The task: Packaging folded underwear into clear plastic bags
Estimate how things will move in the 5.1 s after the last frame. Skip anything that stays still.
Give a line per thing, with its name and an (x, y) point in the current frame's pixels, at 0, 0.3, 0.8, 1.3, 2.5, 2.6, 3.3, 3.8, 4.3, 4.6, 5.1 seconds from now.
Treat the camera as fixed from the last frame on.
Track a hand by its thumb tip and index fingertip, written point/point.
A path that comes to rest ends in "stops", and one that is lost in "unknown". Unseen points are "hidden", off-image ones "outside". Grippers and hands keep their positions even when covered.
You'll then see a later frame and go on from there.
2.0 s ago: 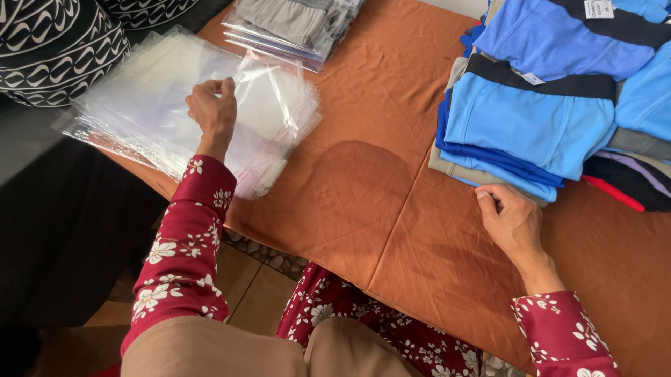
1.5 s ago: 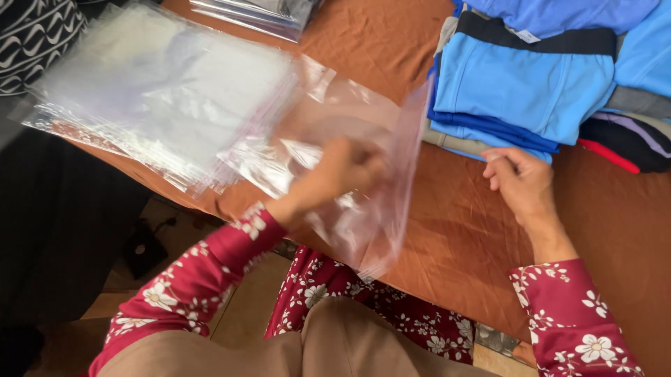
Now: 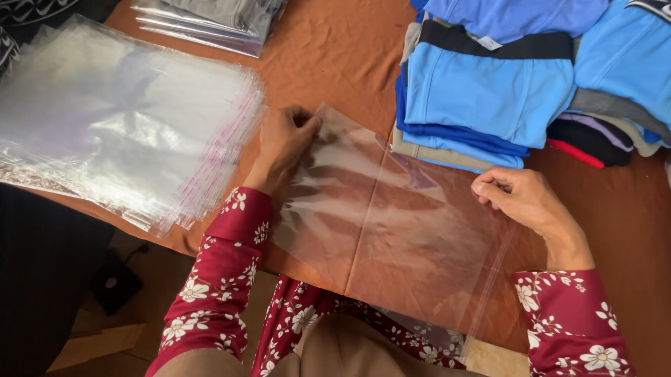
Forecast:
clear plastic bag: (386, 225) (383, 217) (384, 215) (401, 224) (379, 232) (377, 235) (377, 207) (370, 194) (369, 199) (356, 191) (356, 191)
light blue boxer briefs with black waistband: (489, 86) (489, 86) (489, 86) (489, 86) (489, 86) (489, 86) (489, 86) (489, 86) (489, 86) (489, 86) (487, 72)
left hand: (315, 122)/(312, 127) (302, 119)/(306, 133) (302, 128)/(301, 141) (283, 212)/(268, 206) (252, 195)/(240, 165) (248, 189)/(235, 157) (250, 144)/(259, 121) (297, 141)/(270, 104) (370, 213)/(348, 172) (404, 142)/(395, 118) (406, 109)/(398, 105)
right hand: (480, 189)/(475, 193) (484, 194)/(475, 190) (482, 189)/(475, 186) (483, 186)/(476, 186) (482, 194)/(478, 198) (478, 201)/(477, 206) (469, 208)/(472, 213) (464, 196)/(467, 199) (504, 160)/(501, 170) (578, 99)/(565, 110) (540, 104)/(539, 113)

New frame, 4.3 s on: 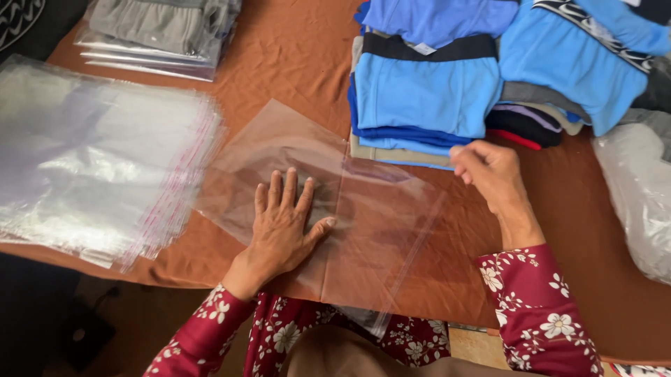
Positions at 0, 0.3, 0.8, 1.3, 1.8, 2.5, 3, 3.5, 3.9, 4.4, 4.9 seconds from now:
clear plastic bag: (320, 209) (301, 204) stops
light blue boxer briefs with black waistband: (425, 87) (425, 87) (421, 74) (417, 86) (421, 89) (411, 124) (415, 132) (365, 219) (344, 223) (315, 238) (329, 227)
left hand: (333, 220)/(308, 182) (357, 147)/(347, 124) (356, 114)/(350, 111) (359, 120)/(357, 108) (368, 122)/(367, 104) (359, 116)/(360, 117) (356, 121)/(357, 120) (317, 250)/(325, 244) (303, 243)/(319, 242) (308, 249)/(320, 249) (308, 255)/(320, 246)
right hand: (454, 153)/(453, 163) (512, 89)/(504, 100) (478, 97)/(480, 106) (482, 106)/(485, 103) (480, 101)/(487, 102) (474, 99)/(477, 107) (460, 118)/(465, 115) (409, 181)/(401, 170) (396, 180)/(390, 163) (365, 205)/(351, 182) (327, 208)/(321, 191)

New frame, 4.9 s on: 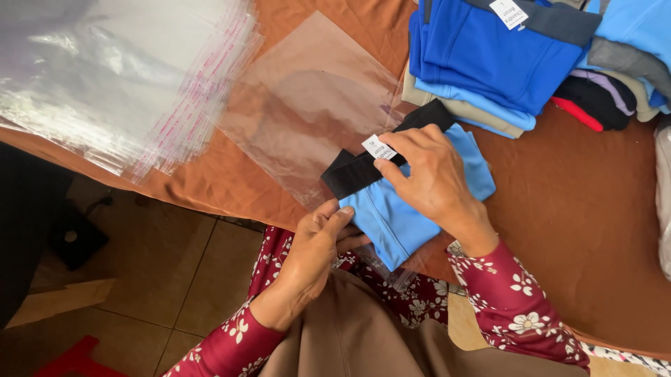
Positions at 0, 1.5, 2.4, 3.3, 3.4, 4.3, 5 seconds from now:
clear plastic bag: (335, 131) (335, 131) (335, 131) (335, 131) (335, 131) (335, 131) (355, 156)
light blue boxer briefs with black waistband: (404, 186) (406, 186) (405, 186) (405, 184) (406, 184) (380, 190) (489, 197)
left hand: (351, 209)/(361, 200) (352, 209)/(361, 196) (353, 210)/(364, 198) (351, 208)/(363, 196) (351, 208)/(363, 196) (356, 202)/(367, 193) (354, 188)/(317, 140)
right hand: (380, 161)/(378, 140) (393, 166)/(392, 166) (447, 140)/(445, 132) (453, 151)/(468, 139) (452, 150)/(463, 140) (384, 198)/(385, 184) (517, 203)/(513, 181)

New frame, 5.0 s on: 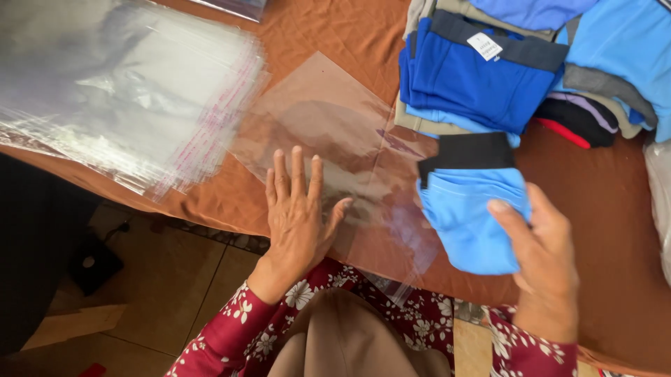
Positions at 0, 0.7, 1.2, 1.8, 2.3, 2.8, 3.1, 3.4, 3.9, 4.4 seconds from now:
clear plastic bag: (351, 173) (342, 156) (329, 123) (332, 121) (337, 118) (334, 125) (331, 131) (339, 131) (360, 132) (377, 137)
light blue boxer briefs with black waistband: (474, 204) (506, 228) (509, 224) (503, 226) (496, 212) (488, 195) (438, 185) (441, 196) (415, 205) (389, 174)
left hand: (350, 201)/(315, 158) (317, 180)/(302, 139) (293, 149)/(281, 109) (361, 200)/(345, 178) (354, 186)/(349, 184) (359, 185)/(358, 183) (365, 181)/(365, 175) (358, 166)/(357, 163) (374, 156)/(373, 151) (438, 190)/(437, 188)
right hand: (500, 209)/(495, 189) (536, 231)/(531, 211) (537, 228)/(533, 210) (531, 231)/(526, 211) (523, 219)/(517, 196) (513, 203)/(514, 187) (455, 196)/(455, 179) (457, 205)/(459, 188) (435, 214)/(435, 186) (414, 210)/(413, 203)

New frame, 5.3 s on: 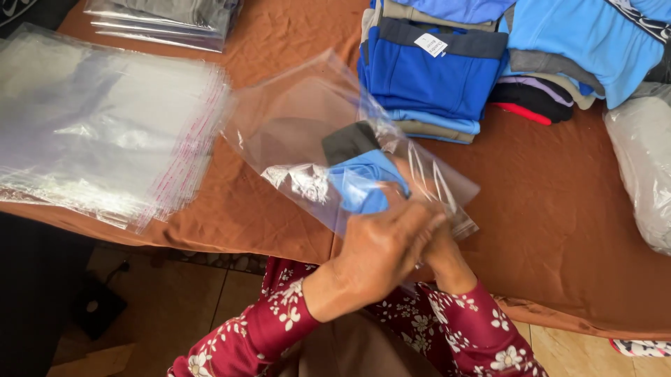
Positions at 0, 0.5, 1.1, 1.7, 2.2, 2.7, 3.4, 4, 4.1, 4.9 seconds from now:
clear plastic bag: (341, 157) (326, 165) (335, 161) (330, 169) (331, 174) (343, 177) (332, 182) (322, 180) (321, 182) (331, 192)
light blue boxer briefs with black waistband: (364, 173) (343, 175) (317, 157) (310, 155) (310, 150) (313, 156) (293, 168) (298, 188) (298, 183) (309, 180)
left hand: (439, 216)/(437, 215) (437, 253)/(439, 242) (433, 238)/(432, 233) (399, 240)/(379, 213) (339, 225)/(291, 197) (319, 206)/(337, 199) (316, 234)/(326, 242) (308, 246)/(317, 256) (310, 247)/(319, 258) (319, 253)/(329, 263)
right hand: (391, 188)/(396, 192) (358, 176)/(356, 137) (325, 153)/(326, 127) (324, 146)/(323, 139) (321, 140)/(316, 108) (332, 150)/(321, 138) (303, 181)/(301, 147) (317, 207)/(312, 177) (324, 191)/(322, 160) (319, 180)/(315, 144)

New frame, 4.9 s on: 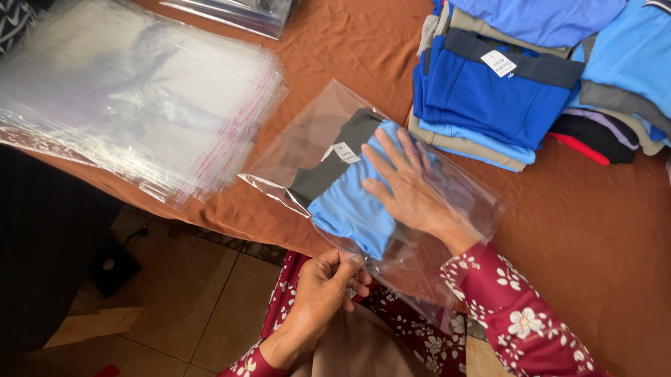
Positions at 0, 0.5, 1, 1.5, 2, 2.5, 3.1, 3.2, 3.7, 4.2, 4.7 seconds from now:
clear plastic bag: (377, 199) (375, 199) (378, 199) (371, 202) (374, 206) (386, 218) (378, 216) (377, 218) (374, 219) (404, 213) (414, 218)
light blue boxer briefs with black waistband: (356, 183) (355, 181) (331, 161) (326, 164) (329, 169) (344, 180) (338, 177) (335, 176) (338, 181) (358, 183) (362, 185)
left hand: (356, 259)/(364, 270) (364, 266)/(366, 281) (364, 269)/(366, 281) (366, 269)/(368, 282) (372, 278)/(372, 289) (369, 245)/(343, 182) (356, 235)/(333, 173) (358, 233)/(333, 172) (329, 220)/(308, 173) (338, 227)/(311, 173) (335, 167)/(328, 136)
right hand: (367, 185)/(367, 149) (375, 227)/(368, 184) (347, 200)/(340, 163) (347, 227)/(339, 186) (390, 232)/(378, 187) (391, 274)/(379, 233) (350, 267)/(349, 250) (342, 265)/(341, 243) (477, 275)/(455, 255) (466, 302)/(466, 297) (517, 207)/(521, 191)

